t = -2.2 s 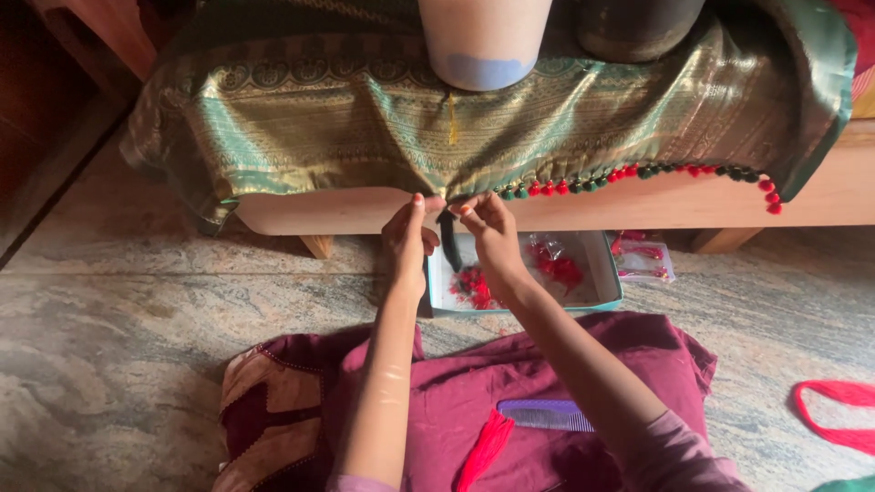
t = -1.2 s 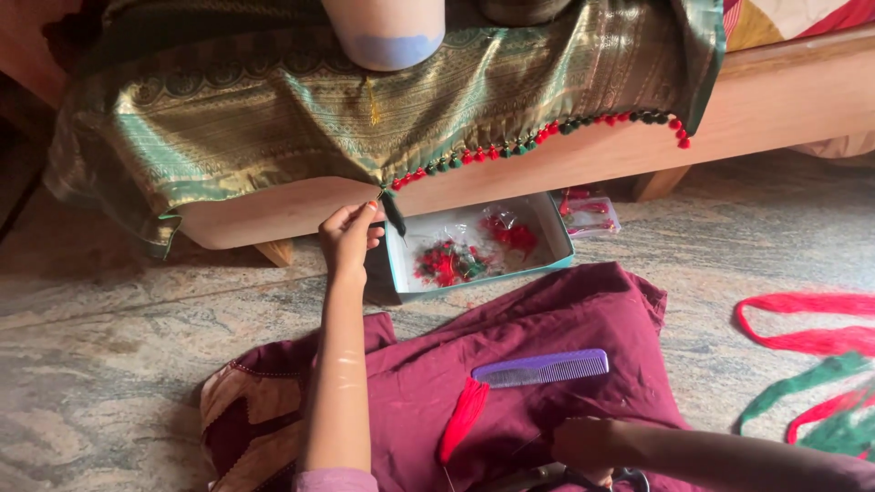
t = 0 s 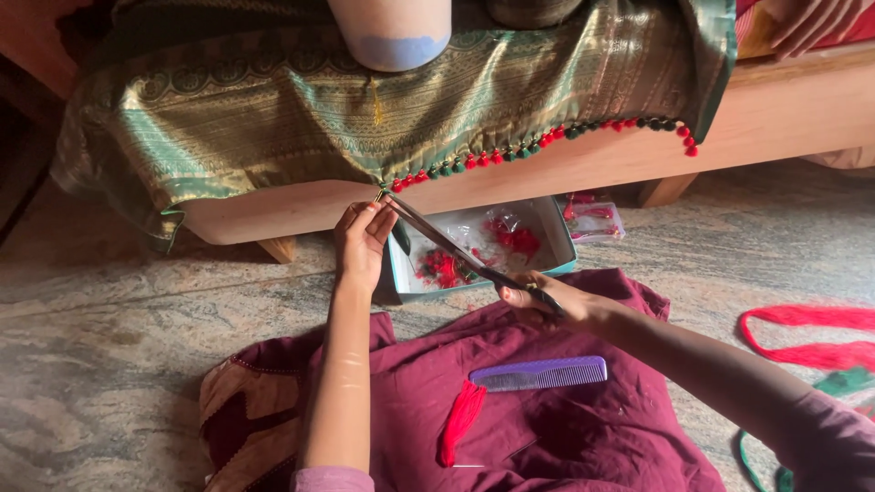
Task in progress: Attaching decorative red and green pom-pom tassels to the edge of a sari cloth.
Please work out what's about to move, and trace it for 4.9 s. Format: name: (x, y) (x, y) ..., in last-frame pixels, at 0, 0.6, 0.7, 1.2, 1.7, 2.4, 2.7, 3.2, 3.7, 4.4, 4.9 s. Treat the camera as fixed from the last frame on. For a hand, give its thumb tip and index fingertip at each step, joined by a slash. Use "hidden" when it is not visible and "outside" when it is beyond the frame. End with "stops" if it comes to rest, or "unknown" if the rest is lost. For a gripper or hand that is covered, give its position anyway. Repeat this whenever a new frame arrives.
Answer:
black-handled scissors: (489, 273) (484, 263) (483, 262) (512, 266) (526, 262) (499, 205) (482, 198) (472, 193) (474, 196) stops
dark green thread bundle: (399, 234) (397, 230) (399, 234) (399, 201) (406, 222) (400, 244) stops
left hand: (371, 207)/(371, 207) (371, 209)/(371, 208) (372, 209)/(371, 209) (392, 211)/(380, 197) (396, 199)/(400, 196) (397, 207)/(410, 209) stops
right hand: (509, 292)/(521, 304) (493, 281)/(510, 287) (494, 283)/(508, 286) (528, 289)/(538, 291) (543, 288)/(544, 292) (534, 250)/(551, 228) (519, 233)/(527, 213) (512, 231)/(531, 206) (517, 239)/(537, 205) (514, 241)/(530, 214) (517, 243)/(536, 217)

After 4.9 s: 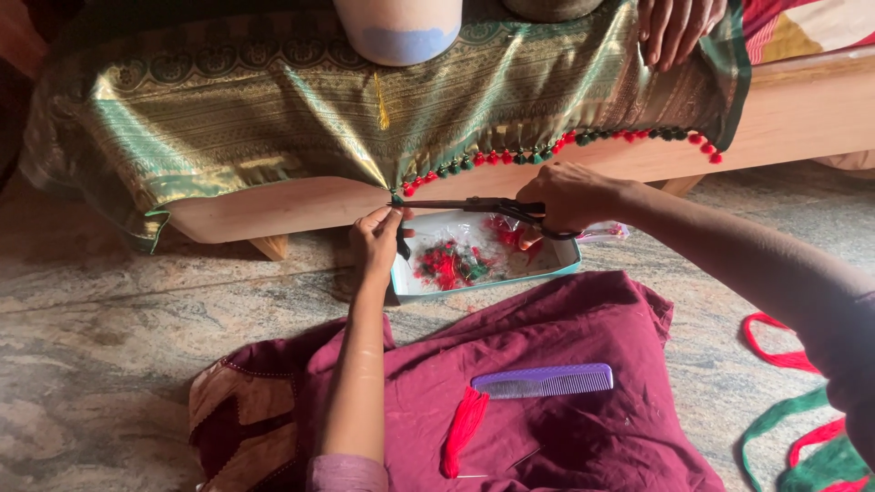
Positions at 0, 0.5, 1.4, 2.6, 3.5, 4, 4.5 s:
black-handled scissors: (485, 205) (508, 253) hidden hidden hidden hidden hidden
dark green thread bundle: (402, 241) (402, 254) (436, 262) (545, 347) stops
green and gold sari: (392, 107) (394, 108) (394, 108) (409, 116) (416, 111) stops
left hand: (400, 208)/(409, 208) (390, 221)/(399, 217) (426, 234)/(438, 236) (387, 213)/(390, 213) (378, 193)/(392, 186) (414, 203)/(414, 202) (366, 193)/(415, 191)
right hand: (521, 247)/(541, 220) (533, 292)/(545, 273) (440, 296)/(435, 269) (472, 297)/(472, 286) (473, 206)/(466, 205) (523, 170)/(516, 173) (469, 183)/(470, 187)

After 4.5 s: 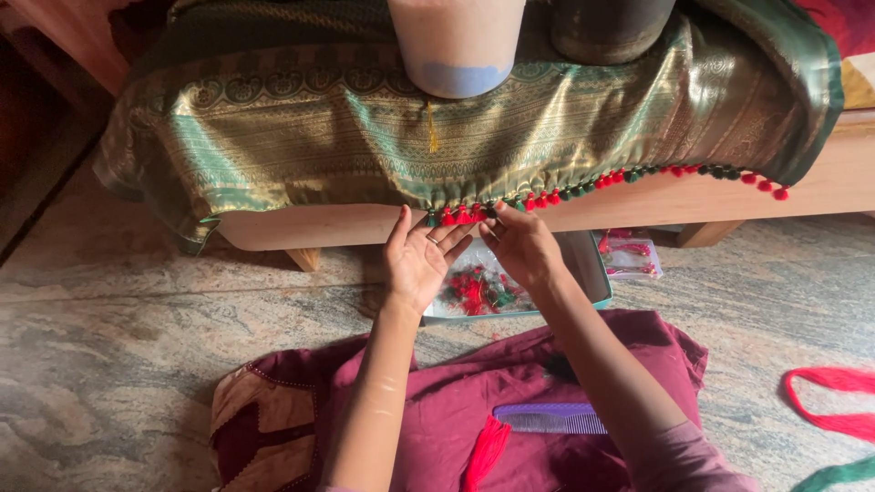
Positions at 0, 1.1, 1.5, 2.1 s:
dark green thread bundle: (562, 369) (562, 369) (585, 348) (472, 289)
left hand: (402, 207)/(448, 208) (438, 213)/(437, 212) (404, 199)/(405, 197) (422, 208)/(418, 217)
right hand: (501, 204)/(502, 207) (662, 362)/(658, 354) (645, 349)/(647, 351) (475, 258)/(472, 252)

